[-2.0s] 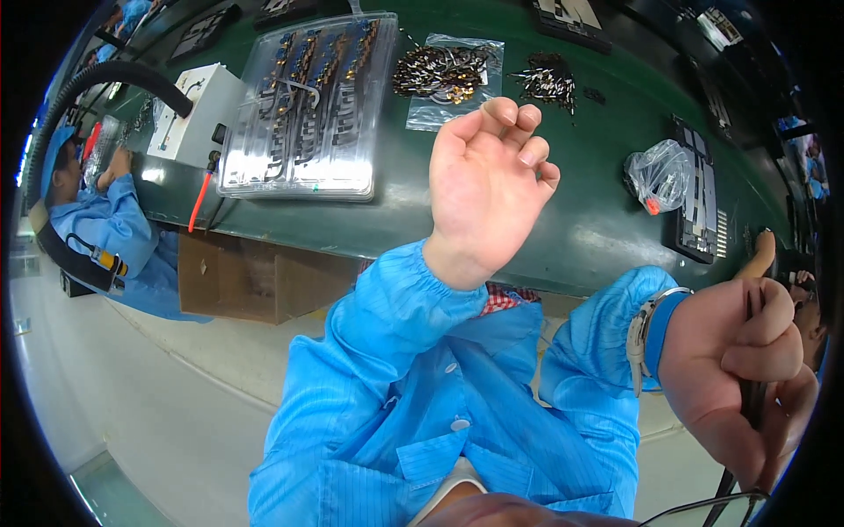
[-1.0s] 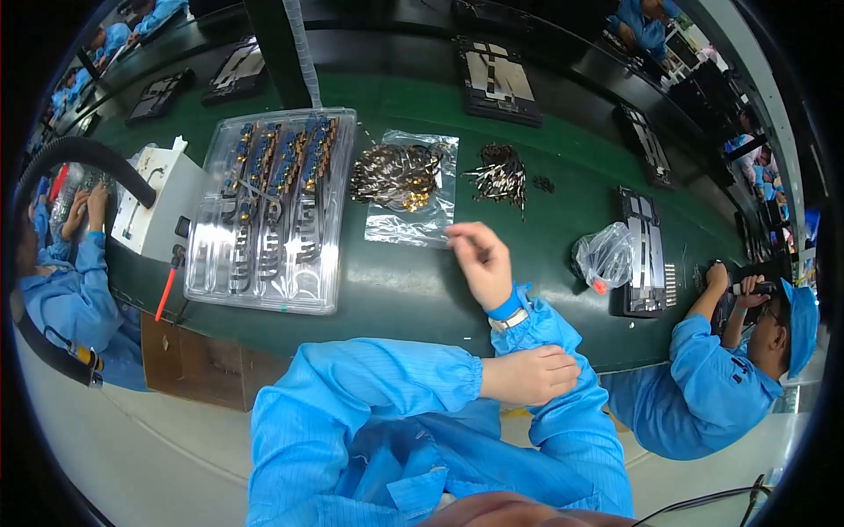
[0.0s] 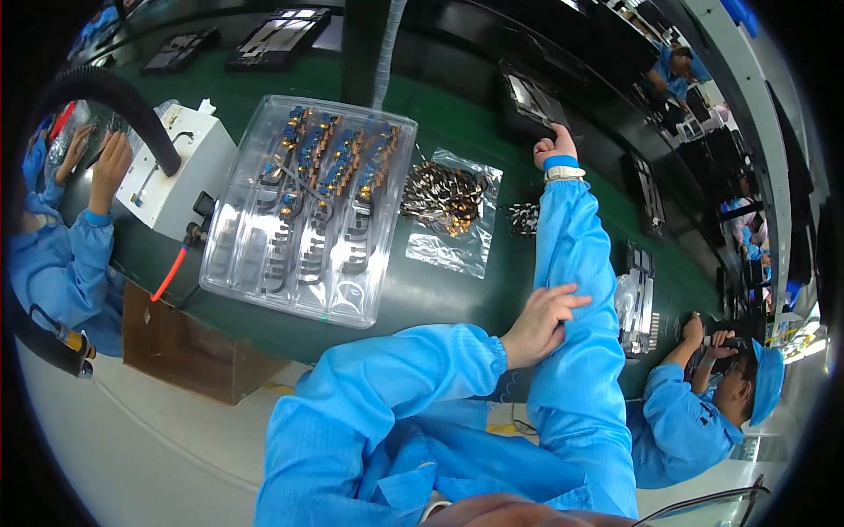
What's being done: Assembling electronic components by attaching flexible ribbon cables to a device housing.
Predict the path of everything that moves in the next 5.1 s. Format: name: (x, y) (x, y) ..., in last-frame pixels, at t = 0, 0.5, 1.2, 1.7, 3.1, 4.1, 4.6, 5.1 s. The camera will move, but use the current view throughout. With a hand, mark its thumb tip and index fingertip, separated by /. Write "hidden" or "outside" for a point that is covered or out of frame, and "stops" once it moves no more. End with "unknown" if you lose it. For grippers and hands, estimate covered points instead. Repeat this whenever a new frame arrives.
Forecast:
tablet housing with silver back panel: (531, 100) (611, 227) (503, 374) (483, 321) (463, 308) stops
black tweezers: hidden hidden (608, 337) (572, 355) (593, 327) (589, 329) (369, 358) (160, 344)
black tape roll in clear plastic bag: (624, 298) (624, 298) (624, 298) (624, 298) (565, 309) (566, 311) (577, 316) (577, 316)
left hand: (565, 326)/(571, 316) (546, 414)/(548, 393) (408, 373)/(431, 339) (407, 396)/(419, 368) (538, 351)/(552, 334) (542, 353)/(553, 338) (473, 453)/(505, 427) (135, 360)/(136, 336)
right hand: (543, 119)/(550, 132) (625, 258)/(627, 281) (621, 334)/(582, 317) (552, 348)/(545, 342) (572, 320)/(575, 304) (569, 323)/(571, 312) (607, 416)/(599, 409) (137, 350)/(139, 348)

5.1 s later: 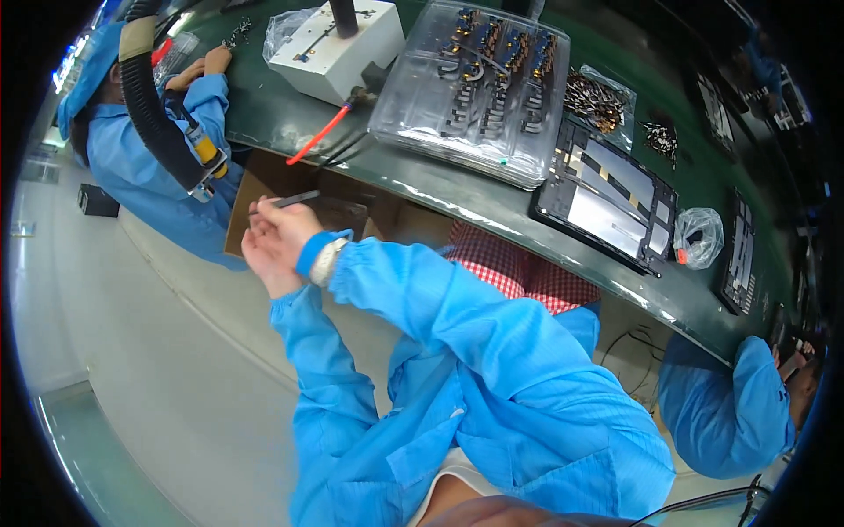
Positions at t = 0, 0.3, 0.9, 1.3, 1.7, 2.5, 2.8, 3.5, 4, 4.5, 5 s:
black tweezers: (290, 200) (284, 204) (671, 163) (661, 177) (668, 181) (685, 188) (735, 321) (682, 349) (663, 299) (660, 224) (666, 256)
black flexible ribbon cable: hidden hidden hidden hidden hidden hidden hidden (454, 46) (488, 45) (615, 216) (637, 217)
left hand: (248, 227)/(255, 204) (249, 224)/(258, 198) (620, 162)/(624, 147) (615, 169)/(629, 154) (612, 170)/(622, 136) (618, 157)/(627, 121) (600, 162)/(621, 117) (449, 42)/(452, 34) (455, 27)/(456, 13) (591, 252)/(609, 252) (620, 223)/(637, 211)
right hand: (261, 203)/(263, 203) (260, 204)/(262, 207) (643, 170)/(645, 155) (641, 174)/(638, 170) (645, 175)/(645, 169) (662, 178)/(669, 164) (721, 302)/(717, 296) (666, 325)/(666, 320) (643, 284)/(641, 282) (622, 203)/(608, 194) (625, 235)/(627, 214)

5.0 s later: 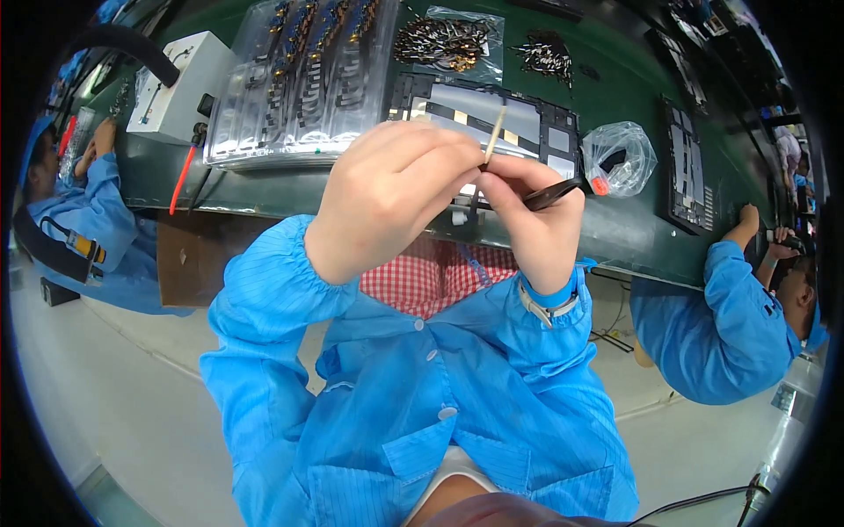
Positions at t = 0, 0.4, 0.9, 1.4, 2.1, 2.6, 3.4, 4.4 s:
black tweezers: (551, 194) (537, 215) (464, 231) (547, 252) (517, 257) (565, 257) (560, 274) (560, 108)
black flexible ribbon cable: (487, 158) (483, 155) (458, 153) (520, 183) (472, 203) (490, 206) (493, 226) hidden
left hand: (461, 173)/(473, 151) (447, 177)/(461, 161) (424, 178)/(436, 163) (203, 250)/(201, 248) (433, 195)/(434, 161) (473, 215)/(476, 194) (414, 198)/(424, 178) (449, 104)/(457, 46)
right hand: (480, 184)/(477, 157) (471, 188)/(474, 162) (450, 197)/(452, 171) (513, 231)/(510, 218) (463, 250)/(458, 235) (490, 229)/(494, 208) (497, 226)/(502, 218) (544, 100)/(544, 82)

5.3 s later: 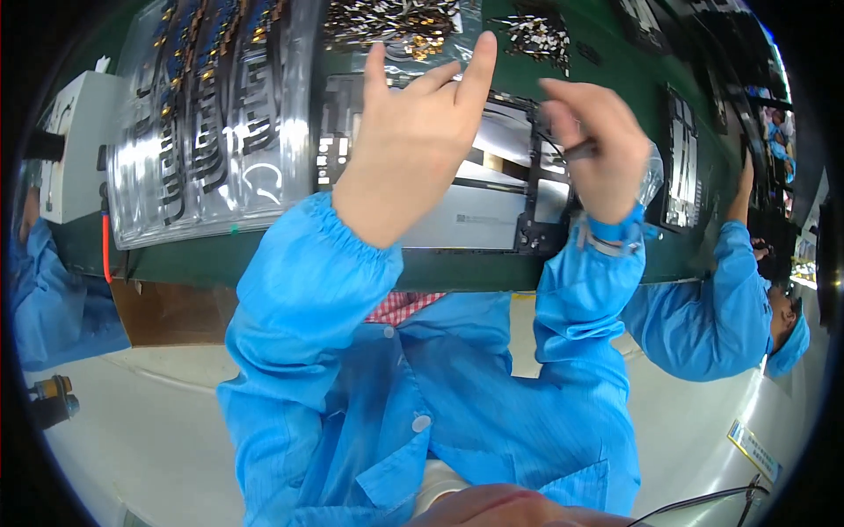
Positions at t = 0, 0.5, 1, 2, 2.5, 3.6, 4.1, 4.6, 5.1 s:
tablet housing with silver back panel: (475, 171) (475, 171) (475, 171) (475, 171) (475, 171) (442, 171) (444, 212) (707, 316) (555, 271)
black tweezers: (580, 150) (614, 142) (622, 130) (564, 109) (556, 100) (477, 119) (503, 115) hidden hidden
black flexible ribbon cable: (543, 132) (519, 105) (519, 114) (513, 109) (514, 111) hidden hidden hidden hidden
left hand: (455, 113)/(488, 44) (429, 119)/(478, 83) (427, 118)/(469, 100) (432, 121)/(461, 102) (453, 128)/(468, 119) (415, 298)/(435, 260) (421, 274)/(436, 252) (578, 352)/(671, 357) (532, 334)/(598, 337)
right hand: (549, 108)/(552, 88) (580, 139)/(583, 127) (589, 126)/(590, 105) (562, 127)/(572, 117) (560, 122)/(568, 109) (510, 114)/(472, 84) (518, 131)/(488, 106) (610, 247)/(632, 216) (676, 212)/(697, 166)

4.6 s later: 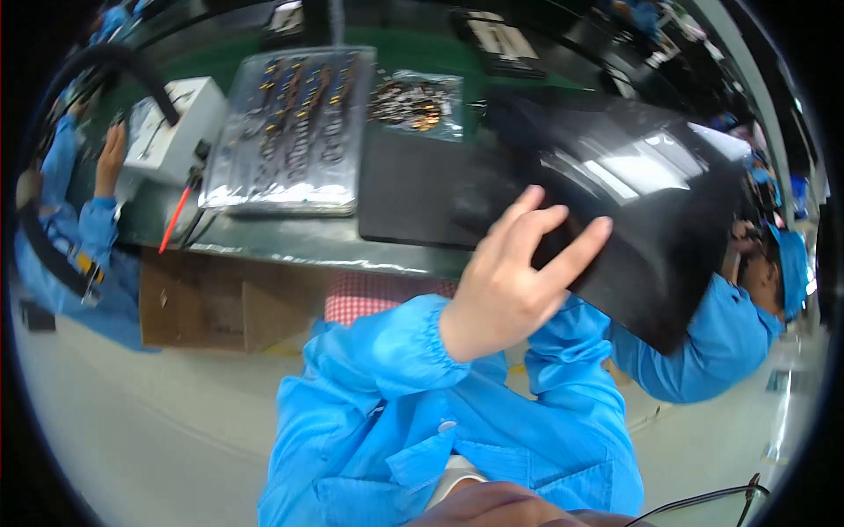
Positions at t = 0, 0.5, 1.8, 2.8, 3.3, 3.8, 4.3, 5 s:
tablet housing with silver back panel: (613, 204) (502, 197) (449, 216) (521, 67) (513, 65) (480, 49) stops
tablet housing with silver back panel: (283, 22) (283, 22) (283, 22) (283, 22) (283, 22) (456, 4) (593, 96) (459, 192)
black tweezers: hidden hidden (552, 249) (548, 262) (556, 269) (542, 259) (598, 255) (538, 222)
left hand: (539, 276)/(589, 225) (503, 274)/(544, 250) (379, 255)/(361, 234) (496, 49)/(487, 51) (483, 64)/(468, 59) (399, 31)/(393, 26) (466, 138)/(473, 127) (382, 284)/(390, 238)
right hand: (557, 225)/(568, 200) (579, 170)/(586, 141) (533, 240)/(536, 230) (534, 230)/(531, 223) (537, 239)/(534, 230) (528, 234)/(528, 226) (625, 238)/(601, 207) (520, 221)/(520, 209)

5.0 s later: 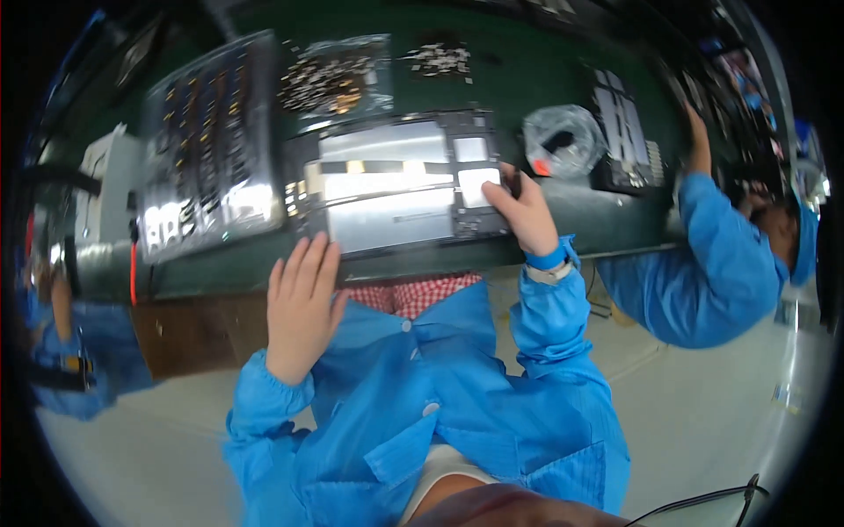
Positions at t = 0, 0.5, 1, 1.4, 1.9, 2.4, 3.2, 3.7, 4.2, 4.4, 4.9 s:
black tweezers: (513, 184) (525, 193) (578, 152) (574, 160) (571, 161) (601, 160) (194, 289) (150, 336) (472, 92) (456, 105) (455, 131)
black tape roll in clear plastic bag: (563, 141) (537, 146) (524, 148) (528, 145) (529, 147) (533, 140) (545, 133) stops
left hand: (339, 291)/(335, 244) (483, 182)/(522, 154) (515, 205)/(523, 179) (520, 199)/(525, 176) (522, 199)/(526, 177) (500, 166)/(526, 163) (158, 324)/(155, 293) (146, 372)/(141, 352) (368, 166)/(374, 101) (381, 151)/(381, 110) (391, 160)/(396, 122)
right hand: (490, 187)/(491, 169) (519, 197)/(512, 170) (543, 144)/(540, 141) (543, 154)/(546, 140) (541, 157)/(542, 141) (588, 151)/(582, 140) (181, 292)/(173, 295) (133, 351)/(135, 356) (435, 102)/(428, 94) (428, 118)/(422, 107) (423, 137)/(416, 121)

